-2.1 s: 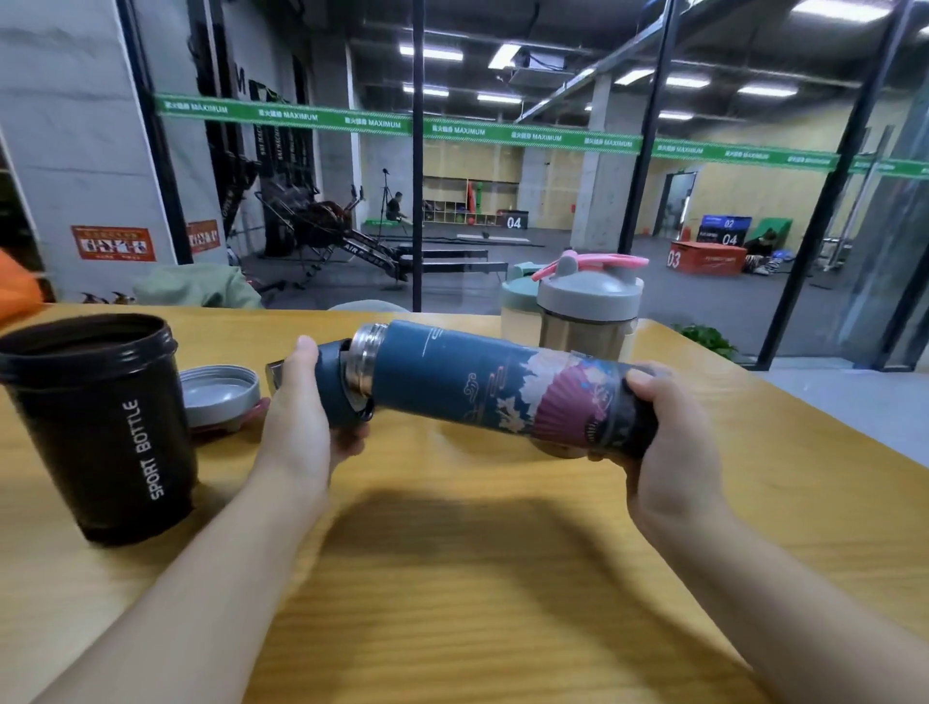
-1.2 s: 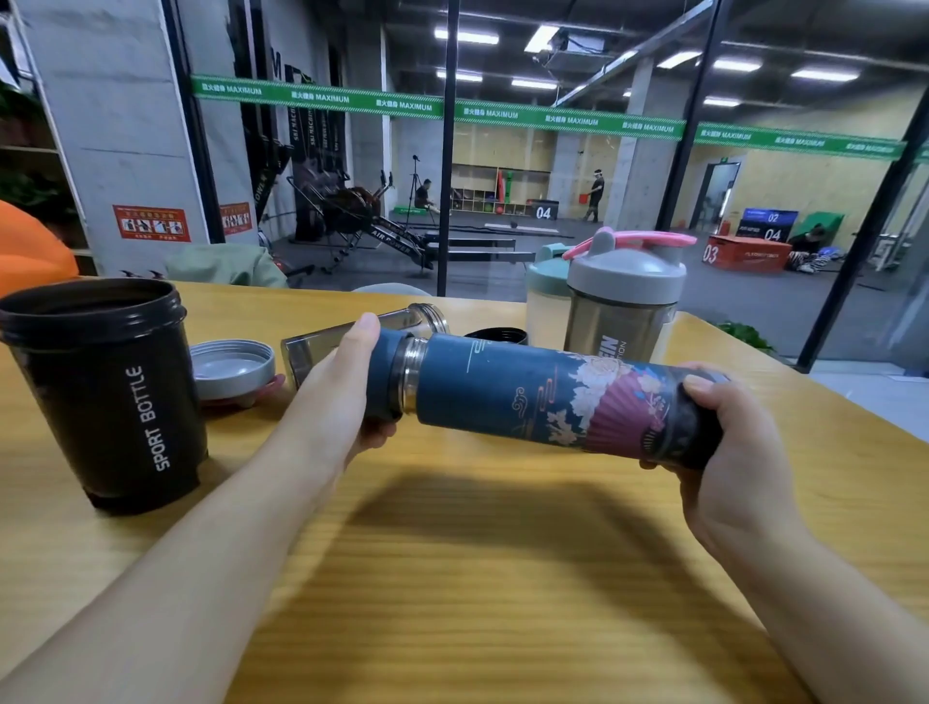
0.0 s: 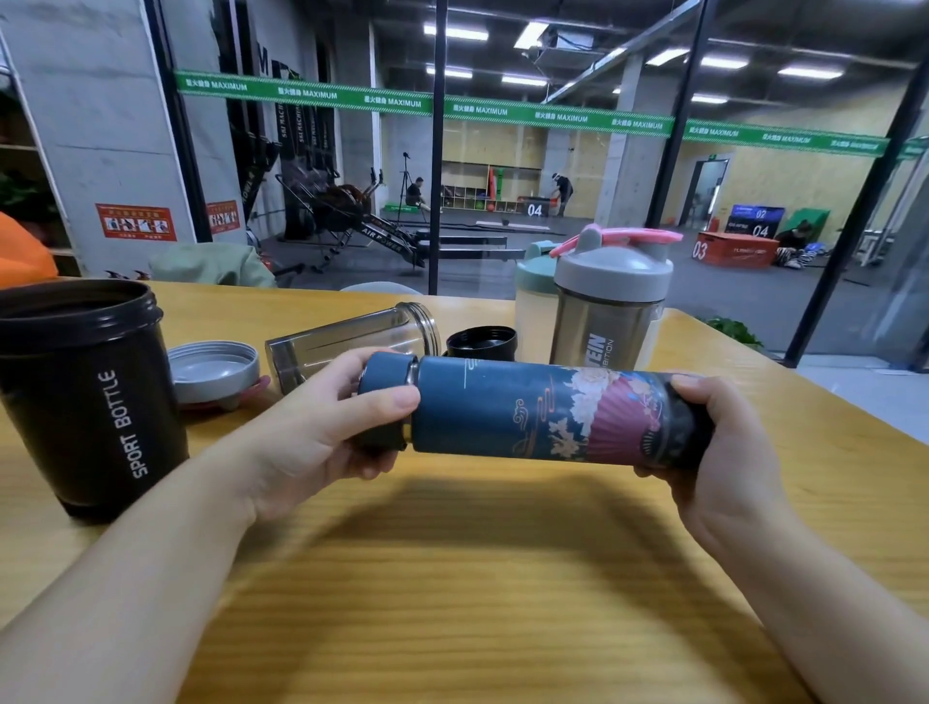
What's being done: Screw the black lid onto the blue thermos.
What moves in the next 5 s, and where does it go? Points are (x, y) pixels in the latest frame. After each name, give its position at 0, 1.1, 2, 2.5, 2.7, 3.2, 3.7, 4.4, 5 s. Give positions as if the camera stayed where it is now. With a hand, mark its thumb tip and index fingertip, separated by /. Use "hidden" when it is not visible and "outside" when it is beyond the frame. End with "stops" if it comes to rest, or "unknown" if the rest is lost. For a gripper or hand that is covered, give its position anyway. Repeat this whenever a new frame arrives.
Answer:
blue patterned thermos: (556, 414) (547, 418) (548, 417) (547, 416) (548, 413) (541, 423) (554, 418) (533, 421) (498, 404)
dark blue thermos lid: (385, 399) (381, 406) (383, 401) (388, 401) (391, 394) (384, 410) (406, 400) (384, 392) (359, 346)
left hand: (417, 406)/(427, 372) (390, 322)/(414, 363) (359, 321)/(385, 347) (396, 365)/(414, 371) (382, 388)/(416, 353) (386, 343)/(397, 394) (426, 397)/(434, 370) (412, 353)/(425, 368) (380, 310)/(404, 314)
right hand: (666, 384)/(645, 393) (652, 386)/(630, 401) (651, 387)/(628, 402) (649, 387)/(631, 403) (650, 385)/(631, 402) (642, 391)/(624, 404) (653, 385)/(641, 403) (643, 380)/(618, 408) (555, 519)/(546, 385)

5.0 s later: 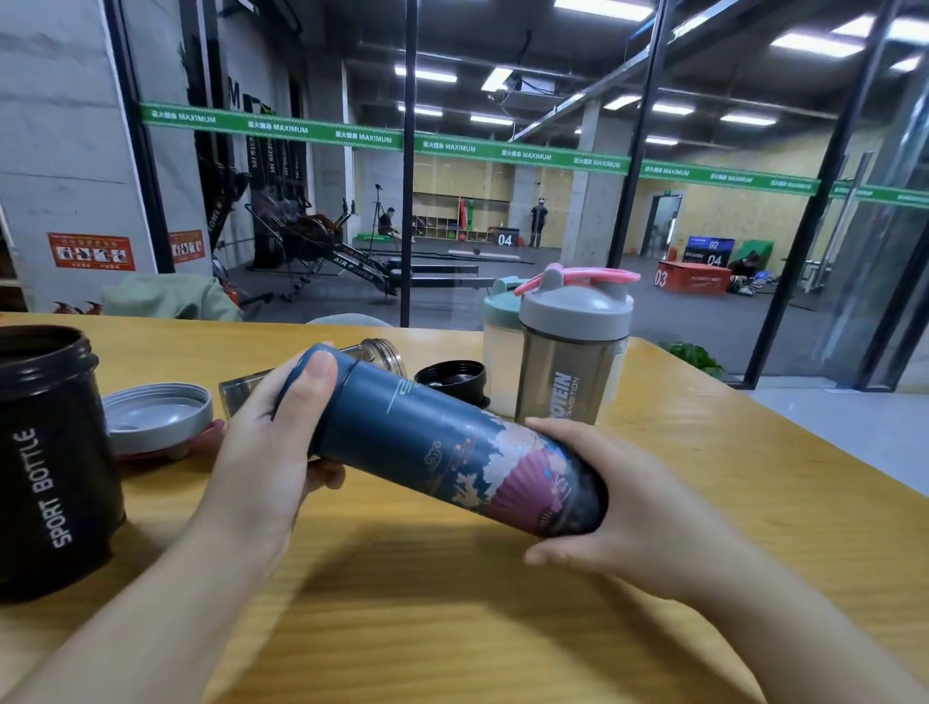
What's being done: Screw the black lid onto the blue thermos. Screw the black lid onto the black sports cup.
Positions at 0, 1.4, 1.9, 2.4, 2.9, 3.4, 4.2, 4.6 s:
blue patterned thermos: (462, 453) (693, 390) (677, 396) (675, 389) stops
dark blue thermos lid: (314, 395) (745, 260) (710, 270) stops
black sports cup lid: (451, 382) (451, 382) (451, 382) (451, 382) (451, 382) (451, 382) (448, 383) (434, 404)
left hand: (335, 358)/(364, 358) (368, 418)/(403, 421) (367, 421)/(402, 427) (367, 419)/(401, 437) (375, 411)/(398, 423) (370, 449)/(376, 429) (385, 438)/(391, 416) (373, 441)/(387, 408)
right hand: (525, 573)/(513, 428) (641, 409)/(687, 400) (624, 421)/(681, 395) (628, 418)/(670, 400) (605, 428)/(690, 415) (405, 413)/(463, 402) (441, 390)/(484, 396) (401, 417)/(461, 411)

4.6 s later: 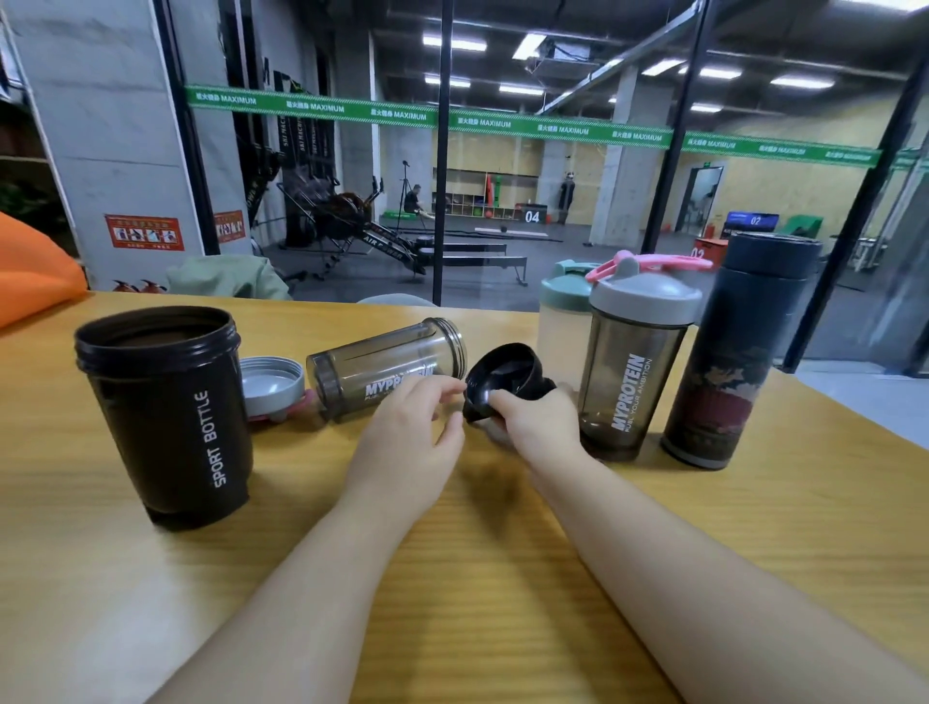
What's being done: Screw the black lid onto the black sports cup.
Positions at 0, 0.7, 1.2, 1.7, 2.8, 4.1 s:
black sport bottle cup: (174, 417) (174, 417) (189, 405) (223, 387) (446, 385) (443, 422)
black sports cup lid: (505, 380) (399, 380) (403, 403) (420, 389) (565, 388) (544, 412)
left hand: (457, 411)/(468, 382) (313, 429)/(288, 380) (246, 426)/(81, 376) (275, 413)/(126, 367) (425, 444)/(439, 338) (445, 483)/(460, 369)
right hand: (476, 391)/(524, 387) (362, 416)/(429, 384) (388, 433)/(414, 405) (410, 400)/(434, 374) (522, 427)/(564, 334) (518, 444)/(535, 361)

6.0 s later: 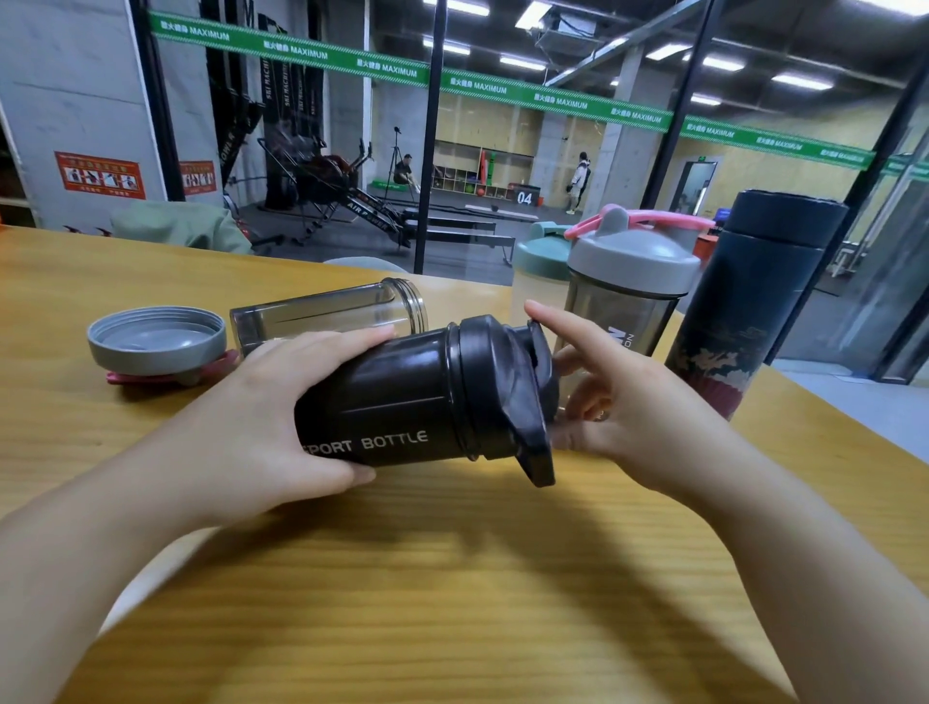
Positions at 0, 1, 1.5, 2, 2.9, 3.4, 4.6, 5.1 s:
black sport bottle cup: (380, 399) (379, 386) (377, 388) (375, 390) (389, 381) (374, 374) (396, 401) (377, 380)
black sports cup lid: (504, 392) (506, 375) (503, 380) (501, 384) (517, 391) (494, 376) (518, 414) (499, 376)
left hand: (386, 475)/(405, 320) (375, 465)/(395, 290) unknown
right hand: (526, 440)/(522, 297) (557, 355)/(540, 294) unknown

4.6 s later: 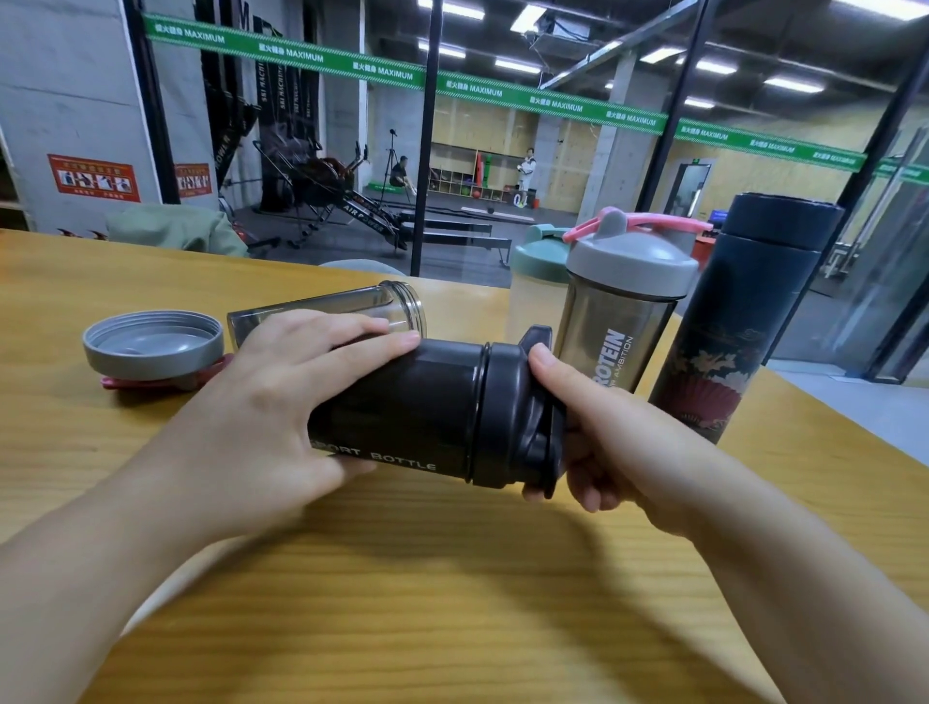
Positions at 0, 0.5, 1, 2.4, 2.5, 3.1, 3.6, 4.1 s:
black sport bottle cup: (395, 405) (375, 384) (377, 399) (389, 387) (389, 382) (456, 408) (488, 397) (465, 372)
black sports cup lid: (518, 417) (498, 379) (505, 392) (506, 341) (501, 320) (481, 259) (521, 284) (483, 266)
left hand: (372, 461)/(413, 328) (365, 465)/(398, 314) (386, 473)/(403, 323) (404, 463)/(414, 304) (413, 453)/(414, 305) (440, 450)/(446, 326) (313, 389)/(324, 343) (303, 382)/(257, 291)
right hand: (526, 349)/(513, 469) (508, 437)/(503, 324) (513, 478)/(495, 341) (545, 349)/(581, 303) (594, 325)/(601, 360) (419, 480)/(454, 369) (447, 445)/(508, 369) (427, 407)/(487, 345)

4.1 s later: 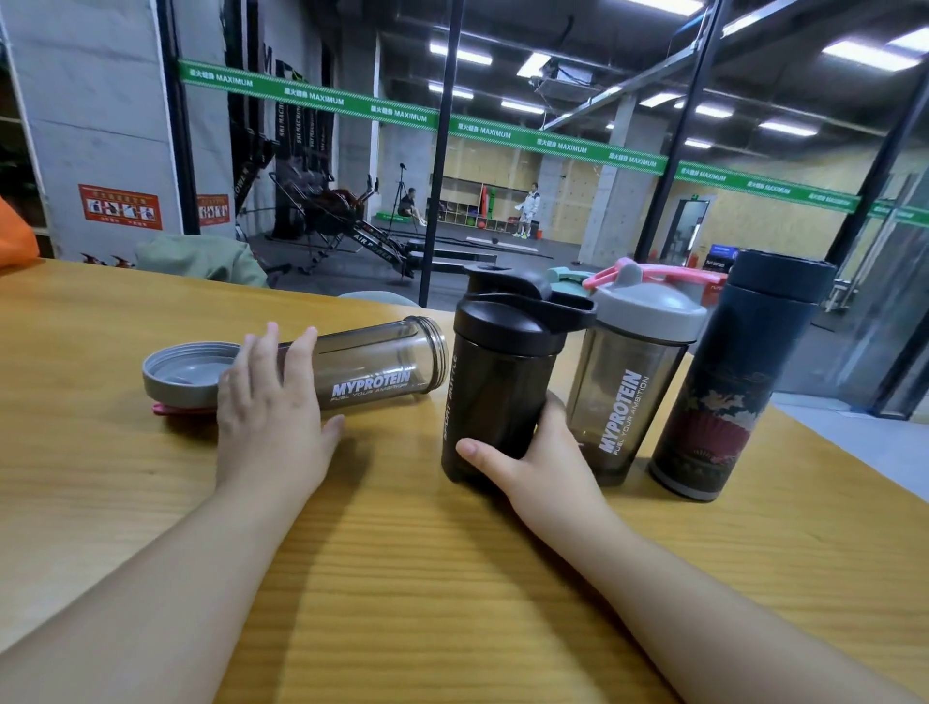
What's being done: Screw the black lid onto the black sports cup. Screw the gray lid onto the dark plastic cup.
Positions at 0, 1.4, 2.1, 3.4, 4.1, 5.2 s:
black sport bottle cup: (495, 406) (496, 351) stops
black sports cup lid: (514, 311) (504, 283) stops
dark translucent Myprotein cup: (363, 363) (351, 317) (394, 328) (491, 378) (474, 389) (448, 405)
gray lid with pink cap: (189, 377) (189, 377) (206, 369) (381, 373) (358, 352) (353, 326)
left hand: (338, 411)/(302, 327) (347, 381)/(275, 360) (218, 371)/(169, 362) (343, 395)/(321, 359) (347, 394)/(356, 382) (371, 312)/(369, 311)
right hand: (459, 438)/(512, 380) (314, 339)/(380, 350) (357, 381)/(402, 351) (470, 461)/(487, 399) (471, 492)/(492, 394) (462, 511)/(498, 399)

